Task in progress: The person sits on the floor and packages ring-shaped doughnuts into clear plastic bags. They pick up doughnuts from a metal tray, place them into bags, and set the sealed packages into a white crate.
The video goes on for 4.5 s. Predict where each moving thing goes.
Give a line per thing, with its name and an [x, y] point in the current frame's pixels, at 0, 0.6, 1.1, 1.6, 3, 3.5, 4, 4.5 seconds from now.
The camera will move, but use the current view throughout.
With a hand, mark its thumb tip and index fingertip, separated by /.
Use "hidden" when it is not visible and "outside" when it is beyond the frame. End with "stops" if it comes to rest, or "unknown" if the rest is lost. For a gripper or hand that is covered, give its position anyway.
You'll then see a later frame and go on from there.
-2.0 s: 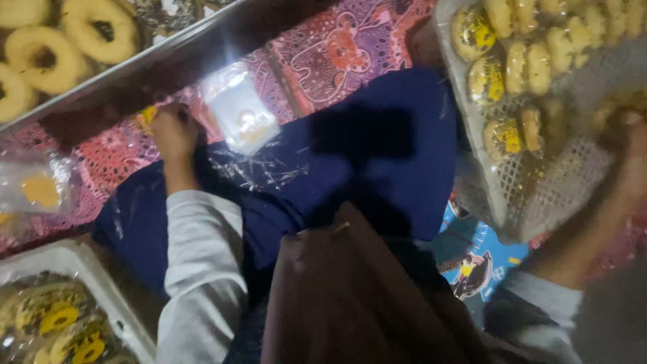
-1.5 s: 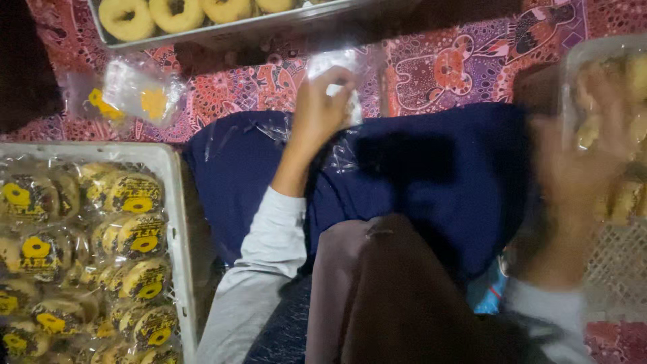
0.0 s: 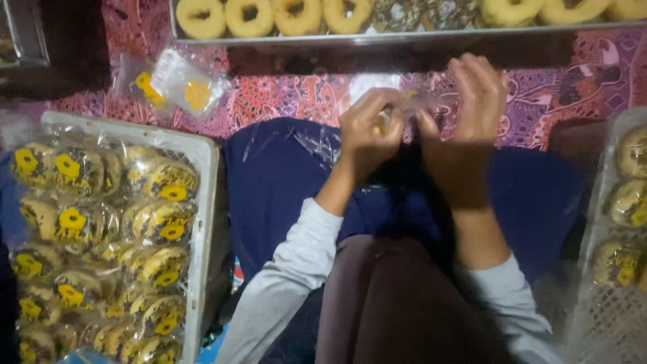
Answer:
clear plastic bag with yellow logo: [404, 109] [412, 74] [343, 74] [359, 86] [297, 191] [276, 199] [295, 207] [332, 146]
ring doughnut with chocolate topping: [511, 9] [511, 9] outside [361, 98] [287, 202] [270, 204] [294, 213] [332, 147]
left hand: [399, 111]/[399, 102] [396, 110]/[384, 85] [303, 60]/[334, 55] [336, 84]/[373, 60] [281, 186]/[285, 176] [258, 202]/[241, 187] [267, 190]/[271, 187] [322, 155]/[319, 157]
right hand: [427, 112]/[430, 100] [405, 112]/[404, 92] [468, 23]/outside [367, 112]/[379, 76] [295, 195]/[283, 179] [299, 192]/[288, 177] [301, 176]/[293, 182] [351, 133]/[355, 121]

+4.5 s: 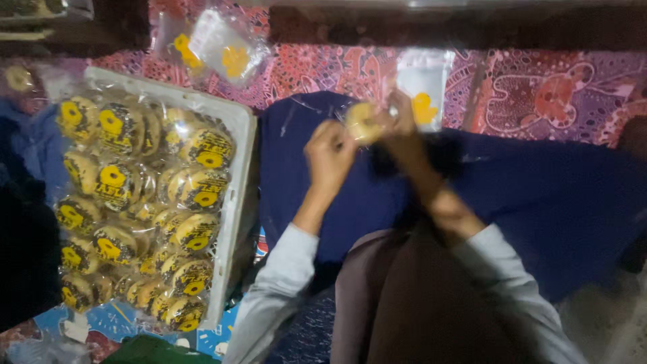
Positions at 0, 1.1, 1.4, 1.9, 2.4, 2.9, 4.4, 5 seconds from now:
clear plastic bag with yellow logo: [364, 121] hidden hidden [473, 103] stops
ring doughnut with chocolate topping: [364, 122] hidden hidden [473, 104] stops
clear plastic bag with yellow logo: hidden [415, 30] [344, 51] [326, 44] [311, 57] [309, 55] [323, 85] [313, 139]
ring doughnut with chocolate topping: outside outside outside outside outside outside [332, 100] [327, 141]
left hand: [352, 131]/[348, 133] [421, 81]/[417, 71] [336, 38]/[333, 32] [296, 52]/[323, 33] [286, 65]/[307, 48] [289, 60]/[302, 47] [342, 108]/[354, 81] [371, 173]/[341, 148]
right hand: [386, 108]/[392, 95] [416, 72]/[420, 52] [397, 30]/[402, 27] outside outside outside [356, 114]/[352, 89] [356, 147]/[349, 125]

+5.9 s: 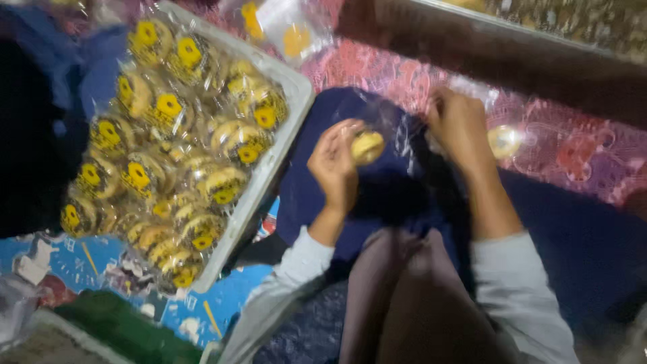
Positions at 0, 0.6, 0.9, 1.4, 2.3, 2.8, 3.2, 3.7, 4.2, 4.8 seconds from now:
clear plastic bag with yellow logo: [366, 144] [362, 146] [366, 130] [512, 131] [515, 140] stops
ring doughnut with chocolate topping: [366, 147] [362, 148] [366, 130] [512, 132] [515, 141] stops
clear plastic bag with yellow logo: hidden hidden hidden [477, 108] [482, 41] [383, 36] [412, 50] [382, 75] [366, 133] [378, 121]
ring doughnut with chocolate topping: outside outside outside outside outside [447, 27] [433, 70] [382, 79] [366, 135] [377, 123]
left hand: [349, 135]/[354, 127] [341, 132]/[345, 130] [356, 130]/[355, 139] [474, 91]/[481, 81] [468, 51]/[455, 19] [358, 21]/[366, 10] [357, 30]/[386, 8] [404, 120]/[402, 97] [357, 117]/[360, 109] [358, 115]/[349, 102]
right hand: [405, 120]/[404, 106] [386, 123]/[378, 119] [399, 128]/[399, 129] [543, 114]/[573, 105] [476, 63]/[474, 53] unknown

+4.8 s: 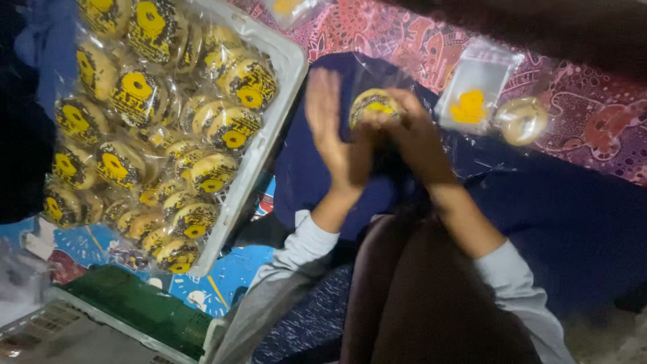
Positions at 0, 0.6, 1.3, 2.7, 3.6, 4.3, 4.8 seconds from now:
clear plastic bag with yellow logo: [375, 109] [379, 124] [547, 131] [580, 143] hidden hidden hidden
ring doughnut with chocolate topping: [375, 111] [378, 129] [546, 132] [573, 140] hidden hidden hidden
clear plastic bag with yellow logo: hidden hidden hidden hidden [529, 81] [585, 119] [625, 142]
left hand: [351, 109]/[342, 94] [364, 106]/[355, 122] [523, 125]/[520, 125] [603, 146]/[619, 109] [533, 64]/[535, 61] [610, 96]/[618, 92] [629, 142]/[641, 139]
right hand: [384, 120]/[386, 95] [416, 110]/[417, 112] [563, 132]/[565, 119] [613, 171]/[616, 138] outside outside [645, 275]/outside

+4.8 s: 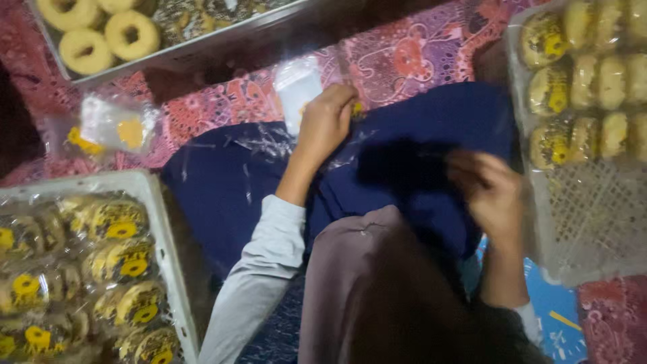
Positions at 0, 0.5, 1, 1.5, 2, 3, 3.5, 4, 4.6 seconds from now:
clear plastic bag with yellow logo: [349, 103] [296, 84] [277, 59] [252, 63] [238, 77] [236, 228] [221, 223] [219, 204] [327, 92]
ring doughnut with chocolate topping: hidden hidden outside outside [239, 91] [219, 240] [209, 231] [212, 209] [323, 92]
left hand: [349, 103]/[351, 96] [285, 86]/[267, 57] [263, 42]/[257, 29] [222, 66]/[237, 48] [204, 84]/[219, 47] [219, 210]/[224, 199] [185, 232]/[171, 225] [194, 220]/[198, 218] [288, 99]/[276, 86]
right hand: [456, 165]/[461, 147] [317, 95]/[309, 70] [290, 56]/[289, 53] outside [267, 112]/[270, 70] [206, 223]/[185, 216] [235, 207]/[226, 205] [217, 183]/[221, 187] [323, 73]/[321, 82]

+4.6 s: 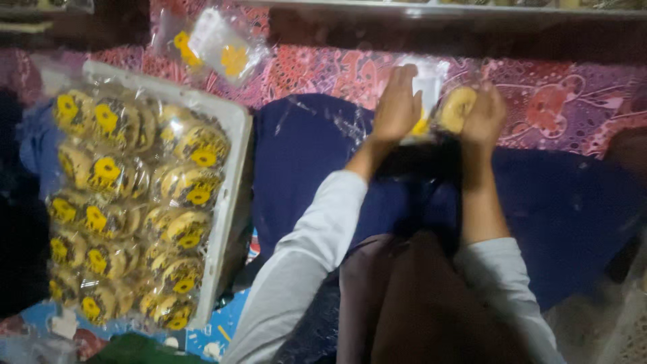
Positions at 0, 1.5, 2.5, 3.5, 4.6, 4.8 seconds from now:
clear plastic bag with yellow logo: [459, 109] [460, 130] stops
ring doughnut with chocolate topping: [459, 109] [460, 131] stops
clear plastic bag with yellow logo: [422, 101] [349, 64] [305, 158] [309, 179] [308, 156] [382, 141]
ring doughnut with chocolate topping: hidden hidden [315, 161] [311, 180] [308, 158] [382, 142]
left hand: [415, 96]/[412, 77] [314, 53]/[334, 49] [338, 179]/[340, 169] [298, 184]/[290, 169] [295, 167]/[291, 180] [368, 143]/[358, 147]
right hand: [472, 91]/[462, 98] outside [349, 162]/[341, 142] [326, 188]/[319, 157] [348, 149]/[346, 145] [387, 134]/[393, 115]

